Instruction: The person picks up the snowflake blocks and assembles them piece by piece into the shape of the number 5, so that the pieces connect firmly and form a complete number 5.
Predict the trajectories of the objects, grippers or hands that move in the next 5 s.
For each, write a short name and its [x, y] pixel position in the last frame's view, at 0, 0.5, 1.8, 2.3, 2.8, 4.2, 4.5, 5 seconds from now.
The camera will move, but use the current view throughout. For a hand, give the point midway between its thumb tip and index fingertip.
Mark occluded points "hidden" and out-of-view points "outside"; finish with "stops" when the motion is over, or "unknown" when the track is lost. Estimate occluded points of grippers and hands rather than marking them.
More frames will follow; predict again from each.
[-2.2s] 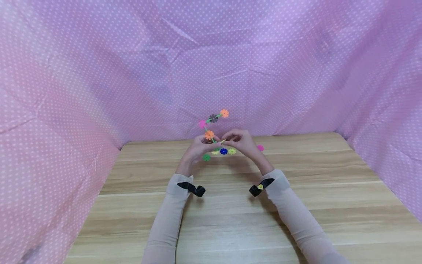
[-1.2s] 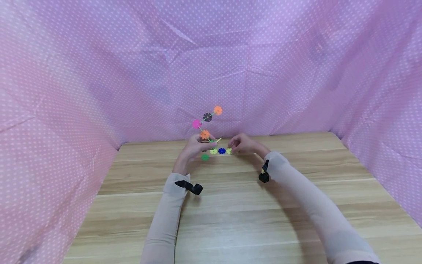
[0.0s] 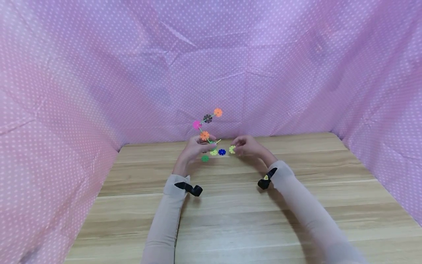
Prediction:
yellow snowflake block: [233, 150] [230, 139] [224, 139] [223, 138] [222, 138] [222, 141] [221, 141] [216, 139]
right hand: [232, 149] [230, 138] [224, 138] [224, 137] [223, 137] [223, 138] stops

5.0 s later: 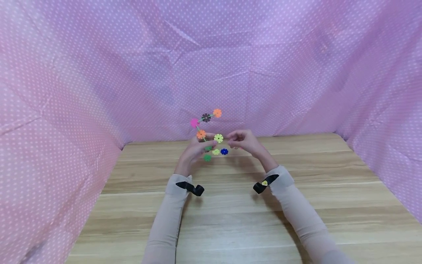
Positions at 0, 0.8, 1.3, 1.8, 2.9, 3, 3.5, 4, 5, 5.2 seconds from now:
dark blue snowflake block: [224, 152] [224, 152] [224, 152] [225, 153] [229, 155] [228, 152] [225, 145] [224, 141] [220, 139] [219, 139]
right hand: [226, 141] [226, 152] [223, 152] [223, 153] [228, 155] [227, 153] [223, 145] [222, 142] [219, 140] [219, 140]

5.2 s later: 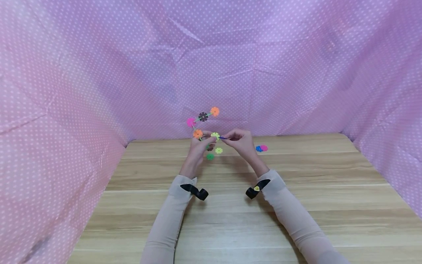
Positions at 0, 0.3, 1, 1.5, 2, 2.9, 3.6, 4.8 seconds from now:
multicolored snowflake block assembly: [198, 134] [198, 134] [198, 131] [198, 131] [198, 133] [209, 143] [213, 161] [202, 166]
yellow snowflake block: [216, 136] [215, 136] [215, 136] [216, 135] [216, 136] [225, 145] [226, 149] [211, 153]
dark blue snowflake block: [222, 138] [222, 138] [221, 137] [221, 137] [219, 137] [229, 145] hidden [213, 146]
left hand: [213, 137] [214, 137] [213, 135] [213, 134] [214, 135] [199, 125] [223, 149] [208, 150]
right hand: [222, 139] [221, 139] [220, 138] [221, 138] [220, 135] [226, 142] [225, 144] [219, 149]

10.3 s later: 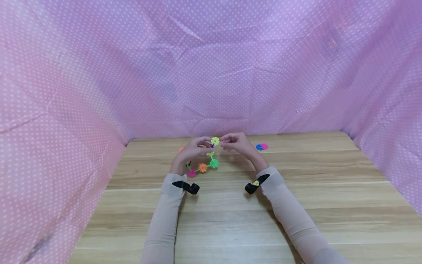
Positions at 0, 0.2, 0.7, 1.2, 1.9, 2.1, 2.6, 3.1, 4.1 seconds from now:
green snowflake block: hidden [212, 156] [212, 156] [212, 156] [219, 157] [221, 156] [224, 148] [225, 144] [221, 142]
right hand: [220, 143] [219, 146] [214, 155] [209, 156] [216, 158] [219, 157] [223, 147] [223, 143] [221, 142]

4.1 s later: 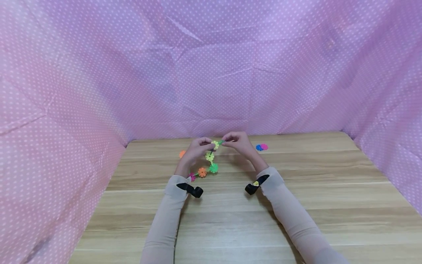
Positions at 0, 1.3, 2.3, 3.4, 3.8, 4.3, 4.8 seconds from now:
right hand: [220, 142] [220, 142] [223, 144] [261, 145] [263, 146] [264, 147] [267, 149]

